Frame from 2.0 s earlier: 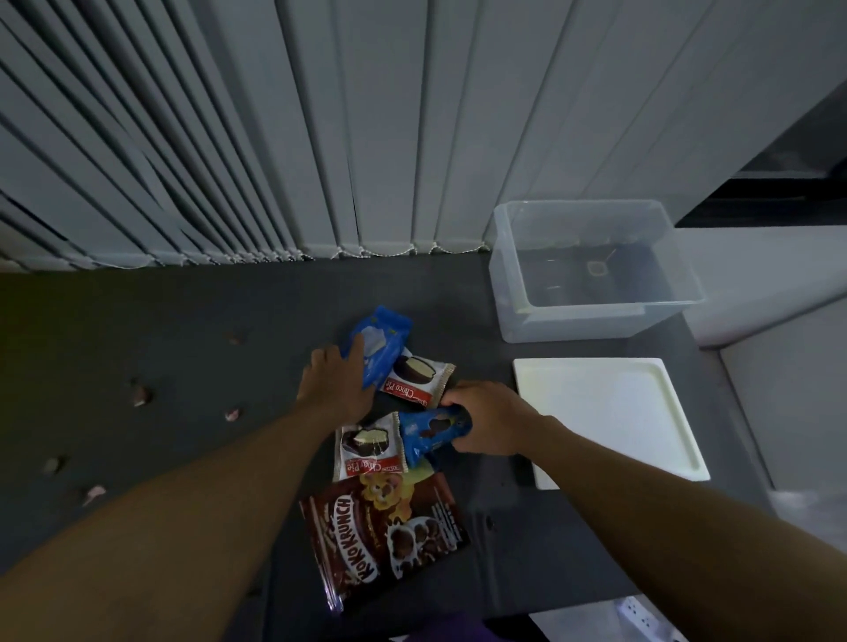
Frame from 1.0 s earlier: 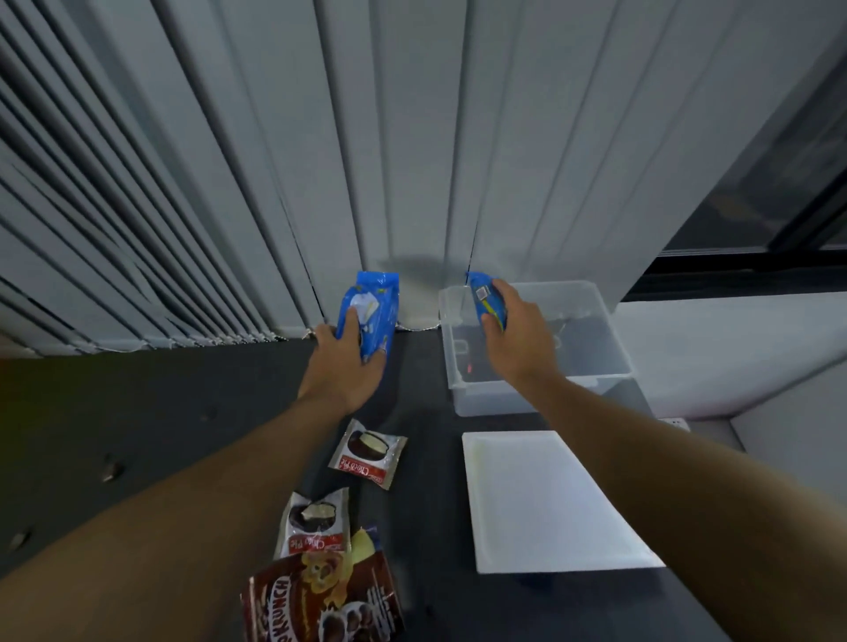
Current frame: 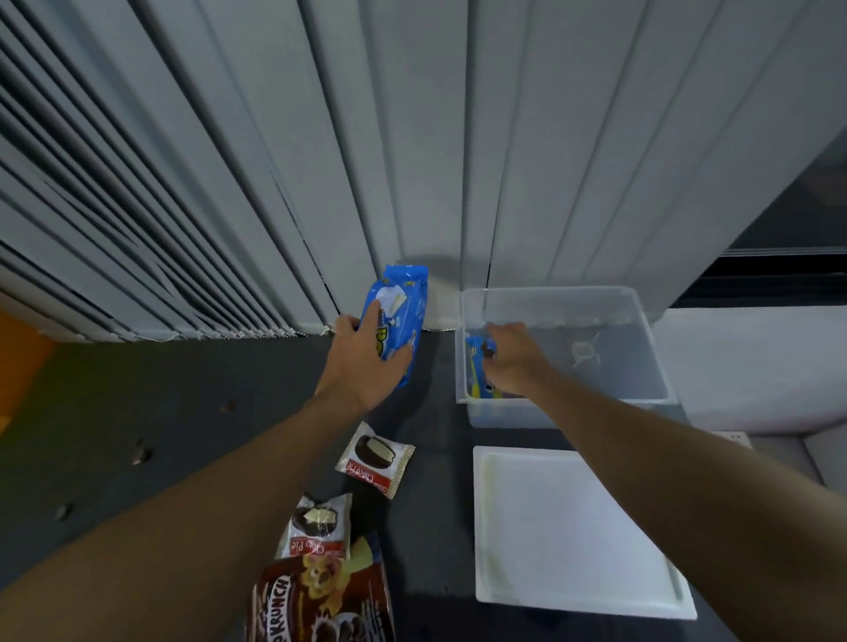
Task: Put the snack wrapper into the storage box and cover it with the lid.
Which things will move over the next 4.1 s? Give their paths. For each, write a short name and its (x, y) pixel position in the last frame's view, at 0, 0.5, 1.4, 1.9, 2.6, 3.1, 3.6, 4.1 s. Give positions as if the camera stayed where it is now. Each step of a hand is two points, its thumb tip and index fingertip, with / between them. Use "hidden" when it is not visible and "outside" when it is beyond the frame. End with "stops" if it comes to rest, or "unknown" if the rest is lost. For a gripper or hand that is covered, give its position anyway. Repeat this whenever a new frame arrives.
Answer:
large blue snack packet: (396, 318) (505, 314) (529, 367) (523, 360) stops
Choco Pie packet: (375, 459) (375, 459) (375, 459) (375, 459) (375, 459) (375, 459) (369, 455) (369, 418)
Choco Pie packet: (318, 527) (318, 527) (318, 527) (318, 527) (318, 527) (318, 527) (335, 522) (323, 475)
left hand: (408, 342)/(377, 296) (519, 336)/(490, 290) (527, 399)/(531, 337) (527, 396)/(528, 337) (431, 360)/(421, 316) (333, 461)/(324, 416) (334, 527)/(335, 482) (321, 469)/(311, 459)
right hand: (490, 360)/(489, 339) (595, 341)/(637, 300) (598, 344)/(633, 313) (597, 346)/(635, 313) (497, 358)/(520, 321) (374, 438)/(383, 389) (369, 490)/(363, 438) (369, 443)/(365, 403)

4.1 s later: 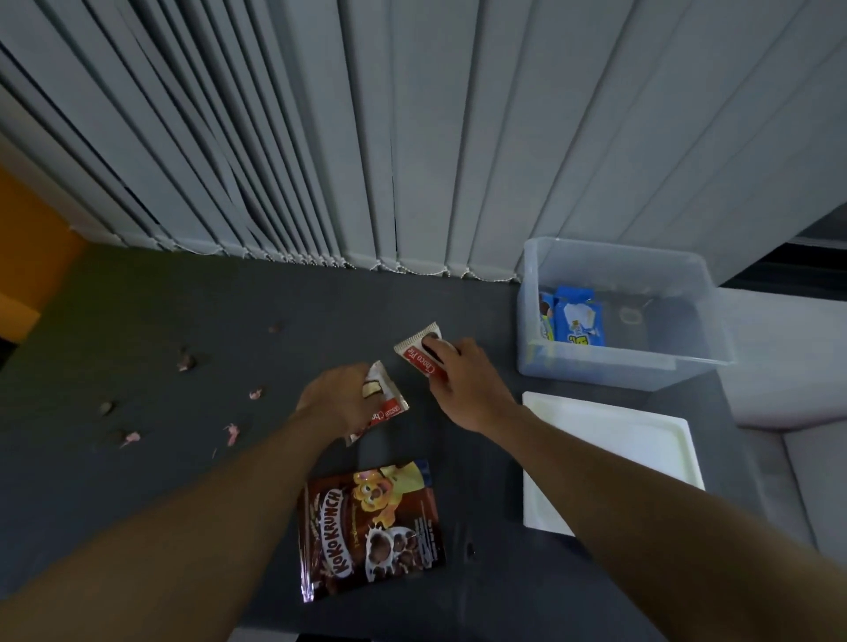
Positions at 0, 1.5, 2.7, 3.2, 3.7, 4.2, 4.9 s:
Choco Pie packet: (425, 352) (617, 315) (633, 315) stops
Choco Pie packet: (379, 400) (563, 286) (647, 348) (640, 343) stops
left hand: (382, 393)/(369, 384) (573, 277)/(563, 272) (660, 332)/(649, 317) (632, 344)/(636, 310) (599, 285)/(596, 252) (469, 331)/(456, 291) (350, 496)/(334, 463)
right hand: (432, 373)/(430, 335) (613, 313)/(614, 311) (700, 293)/(718, 261) (699, 293)/(717, 261) (669, 286)/(688, 260) (533, 321)/(543, 285) (410, 505)/(416, 457)

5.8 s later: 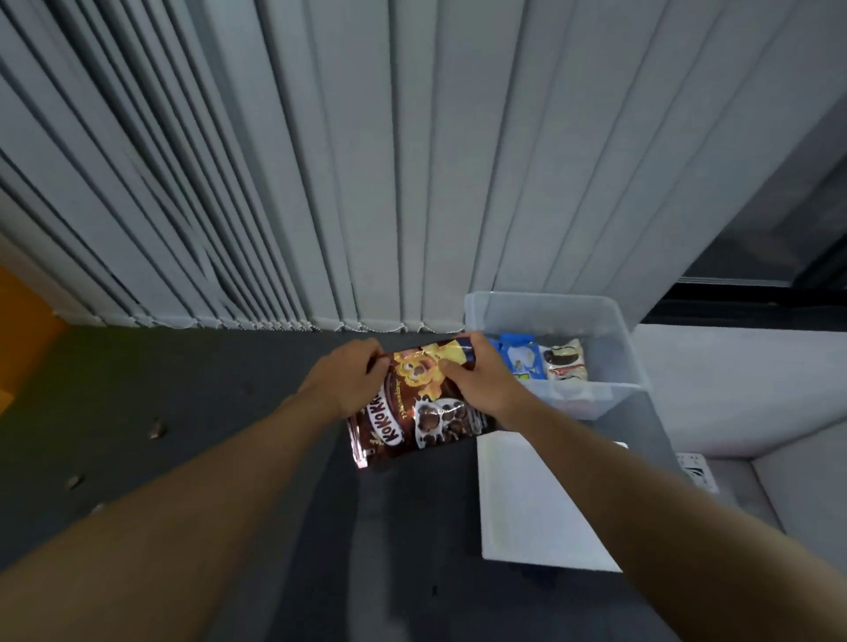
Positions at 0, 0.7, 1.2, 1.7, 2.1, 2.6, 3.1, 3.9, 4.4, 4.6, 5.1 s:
brown Koko Krunch bag: (420, 401) (553, 328) (527, 360) (528, 359) (538, 357) (538, 357) (538, 357) (538, 357) hidden hidden hidden
white plastic lid: (559, 502) (559, 502) (559, 502) (559, 502) (559, 502) (559, 502) (556, 500) (580, 440) (560, 377) (555, 365) (550, 339)
left hand: (388, 356)/(382, 365) (508, 304)/(499, 283) (501, 326)/(484, 287) (499, 331)/(488, 296) (515, 354)/(513, 321) (513, 429)/(527, 385) (496, 467)/(487, 436) (509, 415)/(514, 373) (478, 357)/(475, 342) (476, 348)/(474, 335) (481, 327)/(476, 308)
right hand: (441, 360)/(448, 345) (580, 300)/(589, 298) (524, 368)/(546, 329) (526, 351)/(544, 319) (553, 358)/(568, 332) (584, 434)/(608, 398) (616, 496)/(638, 479) (680, 439)/(678, 427) (654, 365)/(642, 374) (644, 356)/(633, 360) (638, 323)/(627, 331)

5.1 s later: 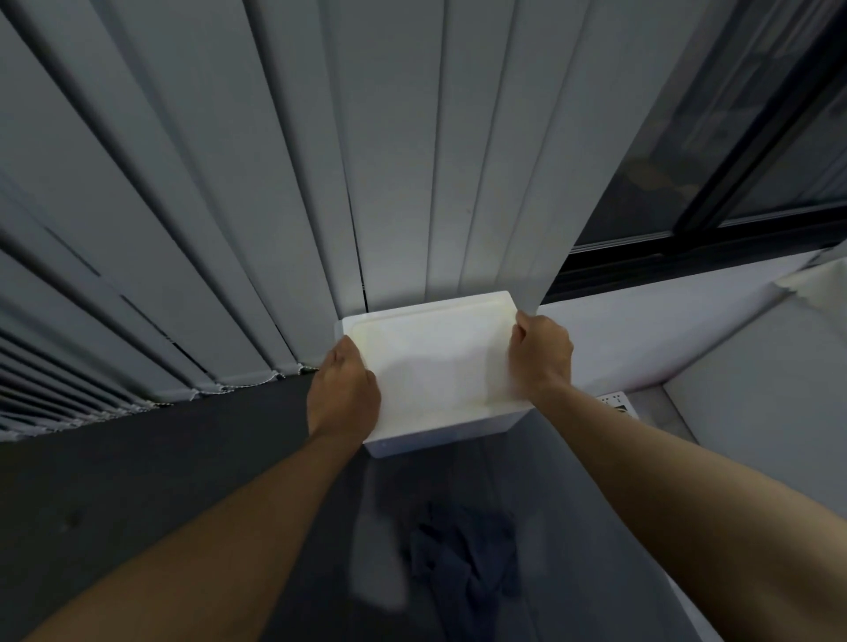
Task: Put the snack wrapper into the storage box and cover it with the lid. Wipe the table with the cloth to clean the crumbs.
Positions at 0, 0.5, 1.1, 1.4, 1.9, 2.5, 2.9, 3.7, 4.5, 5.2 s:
left hand: (353, 376)/(345, 350) (380, 369)/(339, 334) (404, 361)/(373, 320) (405, 356)/(375, 314) (409, 359)/(391, 319) (419, 365)/(399, 322) (417, 362)/(393, 321) (368, 379)/(346, 329) outside outside
right hand: (530, 324)/(522, 332) (487, 335)/(515, 308) (459, 340)/(492, 303) (449, 345)/(472, 304) (441, 348)/(463, 307) (436, 350)/(461, 309) (435, 355)/(457, 312) (414, 371)/(435, 321) (39, 558)/(103, 449) outside/(76, 554)

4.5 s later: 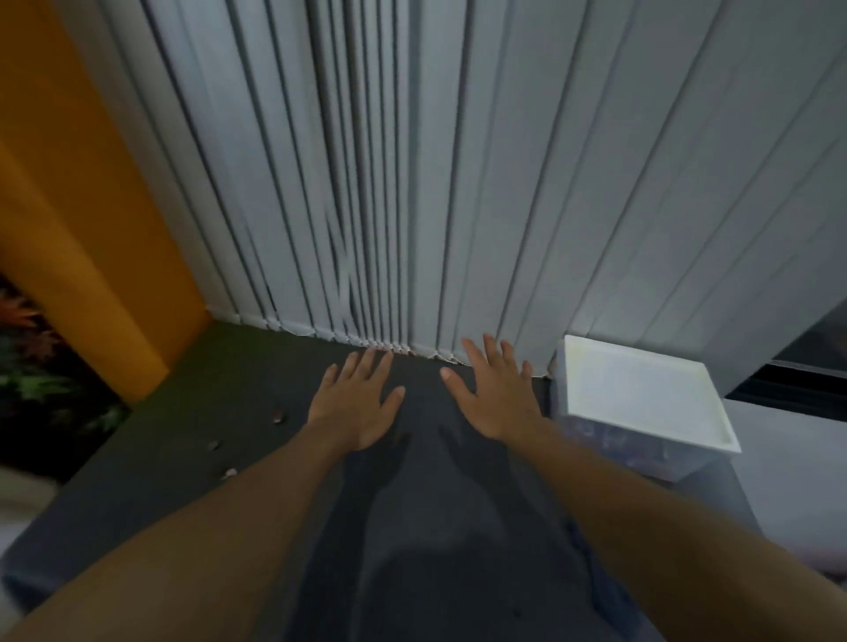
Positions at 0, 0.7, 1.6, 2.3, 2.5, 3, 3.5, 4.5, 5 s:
dark blue cloth: (606, 582) (606, 582) (607, 546) (546, 450) (505, 422) (416, 430) (372, 458) (382, 539) (376, 534)
left hand: (400, 385)/(387, 348) (354, 434)/(347, 392) (560, 527)/(559, 488) (520, 435)/(532, 437) (487, 398)/(493, 404) (375, 429)/(383, 429) (332, 443)/(326, 454) (342, 518)/(350, 482) (270, 484)/(258, 448)
right hand: (446, 370)/(466, 338) (404, 421)/(430, 387) (603, 564)/(606, 551) (549, 466)/(562, 435) (503, 445)/(521, 401) (440, 414)/(427, 409) (400, 453)/(402, 460) (387, 503)/(378, 472) (325, 462)/(331, 429)

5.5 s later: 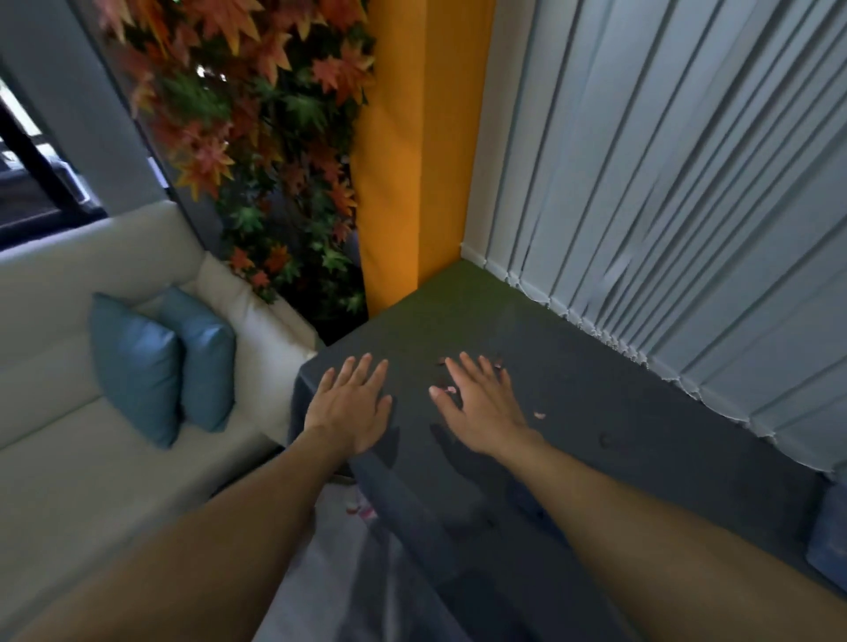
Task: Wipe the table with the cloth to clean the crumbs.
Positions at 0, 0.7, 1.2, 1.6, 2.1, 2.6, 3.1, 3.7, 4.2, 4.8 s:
black-lined trash bin: (248, 520) (248, 520) (248, 520) (248, 520) (248, 520) (240, 520) (230, 518) (179, 460) (167, 413) (220, 474)
left hand: (390, 391)/(383, 353) (182, 400)/(170, 368) (121, 420)/(104, 399) (153, 440)/(137, 428) (202, 499)/(192, 493) (222, 535)/(215, 528) (206, 552)/(190, 543) (149, 507)/(109, 475) (118, 465)/(73, 423) (136, 525)/(136, 471)
right hand: (434, 385)/(449, 355) (232, 377)/(250, 346) (178, 390)/(185, 366) (186, 418)/(196, 397) (235, 476)/(244, 459) (262, 505)/(266, 497) (259, 501)/(260, 487) (219, 447)/(224, 420) (219, 397)/(218, 368) (289, 466)/(287, 422)

